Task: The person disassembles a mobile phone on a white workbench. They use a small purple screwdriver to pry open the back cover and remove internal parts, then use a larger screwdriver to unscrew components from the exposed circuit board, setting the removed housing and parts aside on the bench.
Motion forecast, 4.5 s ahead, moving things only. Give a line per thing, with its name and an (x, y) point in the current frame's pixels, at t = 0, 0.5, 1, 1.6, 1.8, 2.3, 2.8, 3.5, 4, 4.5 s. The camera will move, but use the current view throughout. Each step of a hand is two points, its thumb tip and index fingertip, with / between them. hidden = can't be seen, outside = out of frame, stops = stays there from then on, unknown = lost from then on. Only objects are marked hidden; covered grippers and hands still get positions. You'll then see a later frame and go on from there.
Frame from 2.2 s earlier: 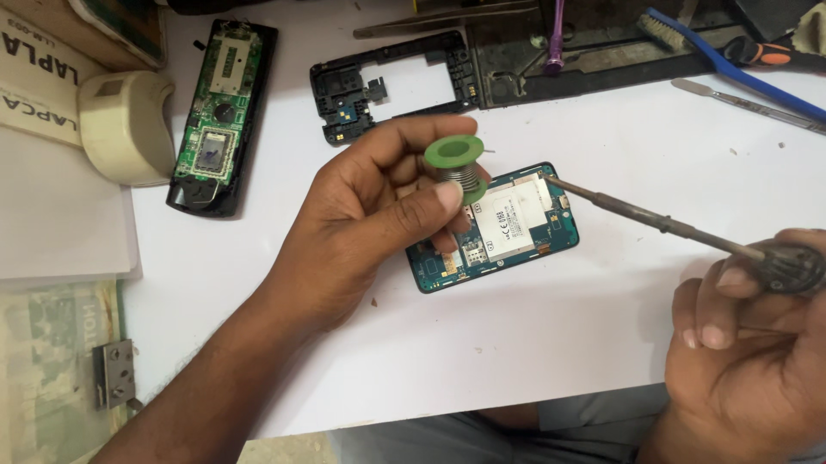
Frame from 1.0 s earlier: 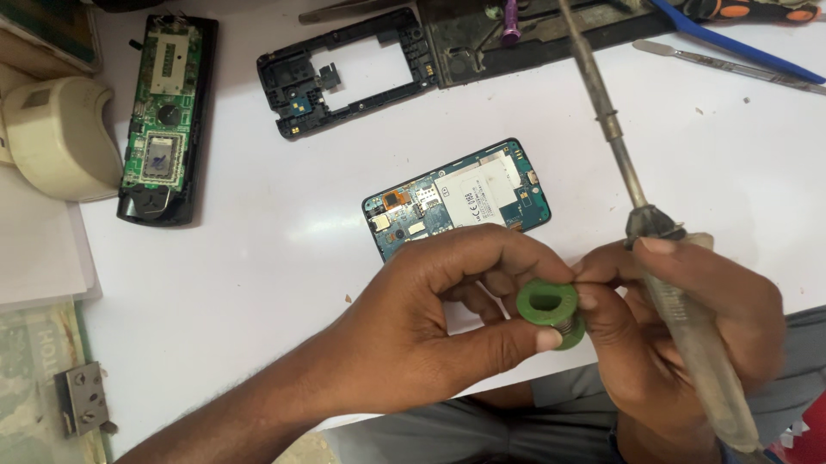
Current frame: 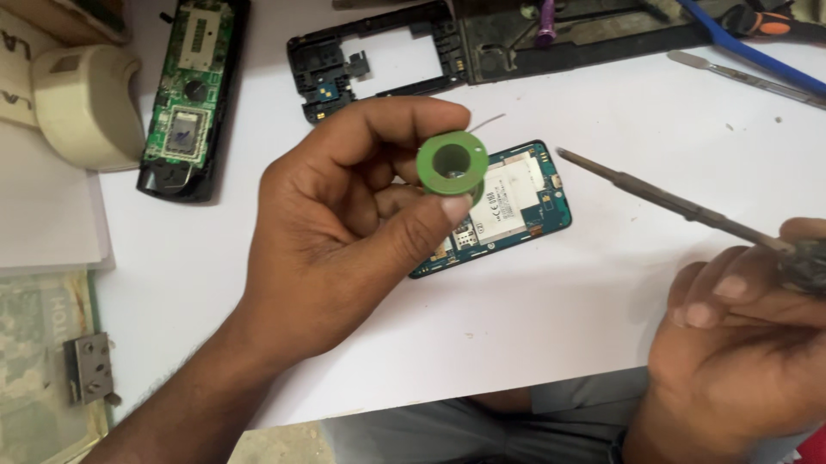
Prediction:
green solder wire spool: (453, 166) (483, 198) (490, 207) (489, 205) (489, 206) (489, 206) (489, 206) (488, 205) (472, 190) (311, 126)
soldering iron: (749, 235) (736, 222) (732, 222) (732, 220) (732, 220) (732, 221) (731, 221) (729, 220) (732, 222) (739, 216)
left hand: (455, 210)/(456, 128) (486, 233)/(497, 159) (486, 245)/(499, 167) (483, 243)/(492, 176) (484, 244)/(490, 177) (488, 246)/(500, 165) (486, 243)/(495, 175) (486, 242)/(491, 176) (467, 222)/(466, 154) (323, 136)/(295, 98)
right hand: outside/(766, 258) outside/(746, 254) outside/(742, 252) outside/(744, 252) outside/(745, 252) outside/(744, 253) outside/(746, 254) outside/(741, 250) outside/(747, 254) (789, 291)/(734, 278)

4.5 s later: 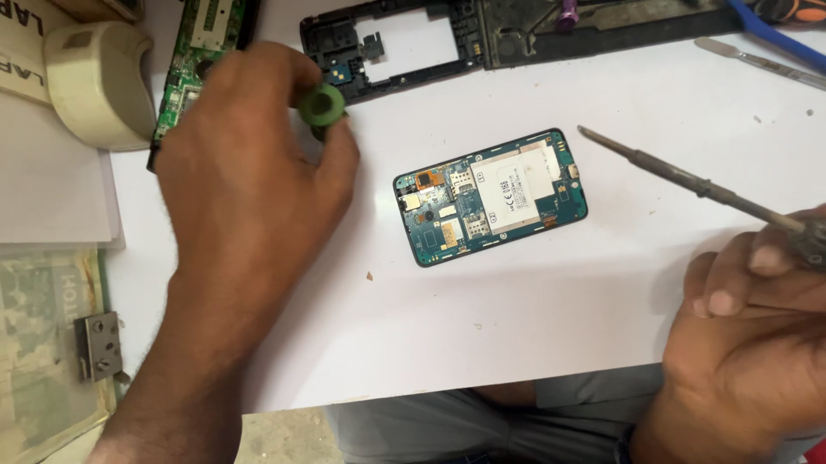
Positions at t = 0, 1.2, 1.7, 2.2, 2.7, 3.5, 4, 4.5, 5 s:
soldering iron: (761, 213) (759, 292) (760, 291) (765, 292) (762, 290) stops
left hand: (334, 119)/(306, 79) (491, 254)/(478, 132) stops
right hand: (811, 291)/(753, 276) (806, 354)/(785, 344) (809, 361)/(796, 338) outside/(790, 348) outside/(797, 344) outside/(797, 337) outside/(796, 330) outside/(795, 325) outside/(799, 313)

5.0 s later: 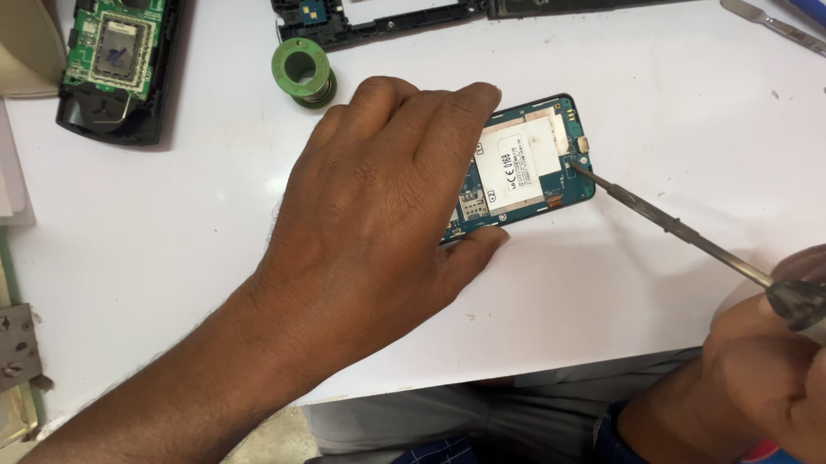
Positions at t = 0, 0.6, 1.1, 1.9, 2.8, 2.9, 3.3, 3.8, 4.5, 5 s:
right hand: (817, 324)/(774, 297) (804, 328)/(768, 312) (805, 323)/(769, 312) (809, 311)/(787, 302) (819, 303)/(788, 289) (820, 312)/(789, 295) (819, 312)/(788, 300) (820, 307)/(791, 302) (812, 320)/(777, 305) (809, 326)/(780, 309)

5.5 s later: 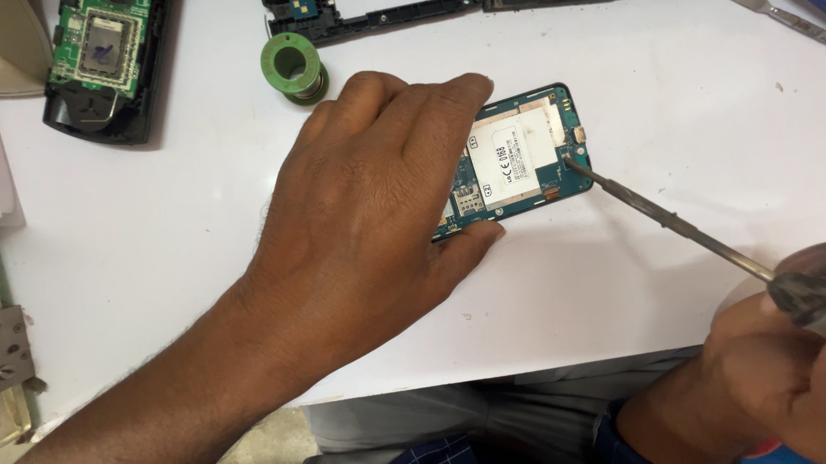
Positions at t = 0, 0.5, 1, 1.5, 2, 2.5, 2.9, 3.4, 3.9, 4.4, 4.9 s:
right hand: (821, 312)/(792, 296) (817, 311)/(798, 295) (814, 308)/(797, 298) (809, 303)/(792, 301) (803, 301)/(788, 304) (802, 298)/(788, 308) (801, 293)/(787, 309) (815, 287)/(788, 316) (814, 317)/(782, 302) (809, 330)/(763, 310) (816, 323)/(785, 312)

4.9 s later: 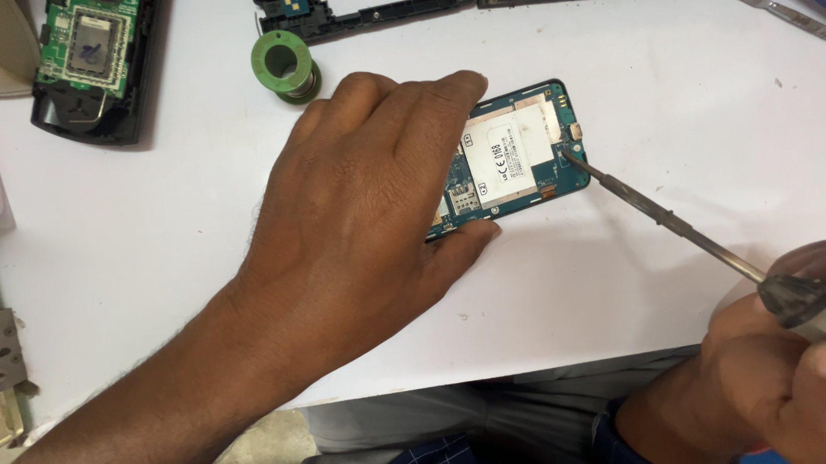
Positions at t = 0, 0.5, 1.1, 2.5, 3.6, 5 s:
soldering iron: (737, 264) (752, 251) (770, 235) (723, 278) (727, 275) (711, 271)
right hand: (816, 322)/(785, 310) (802, 283)/(766, 293) (803, 299)/(773, 303) (771, 303)/(776, 324) (802, 304)/(785, 313) (791, 304)/(772, 298)

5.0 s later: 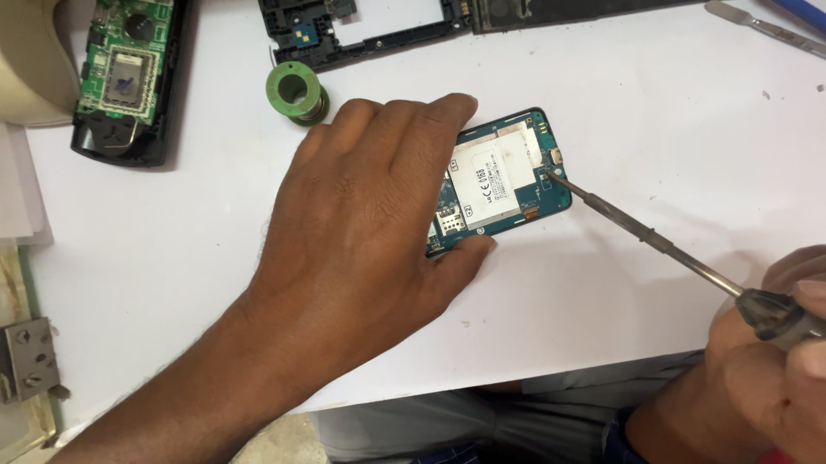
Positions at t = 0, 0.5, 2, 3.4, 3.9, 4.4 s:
soldering iron: (719, 280) (704, 278) (698, 278) (704, 284) hidden hidden
smartphone with exposed blue circuit board: (466, 187) (464, 188) hidden (463, 189) (462, 192) (388, 201)
right hand: (801, 312)/(782, 306) (776, 312)/(773, 307) (795, 323)/(772, 298) (787, 320)/(767, 307) unknown

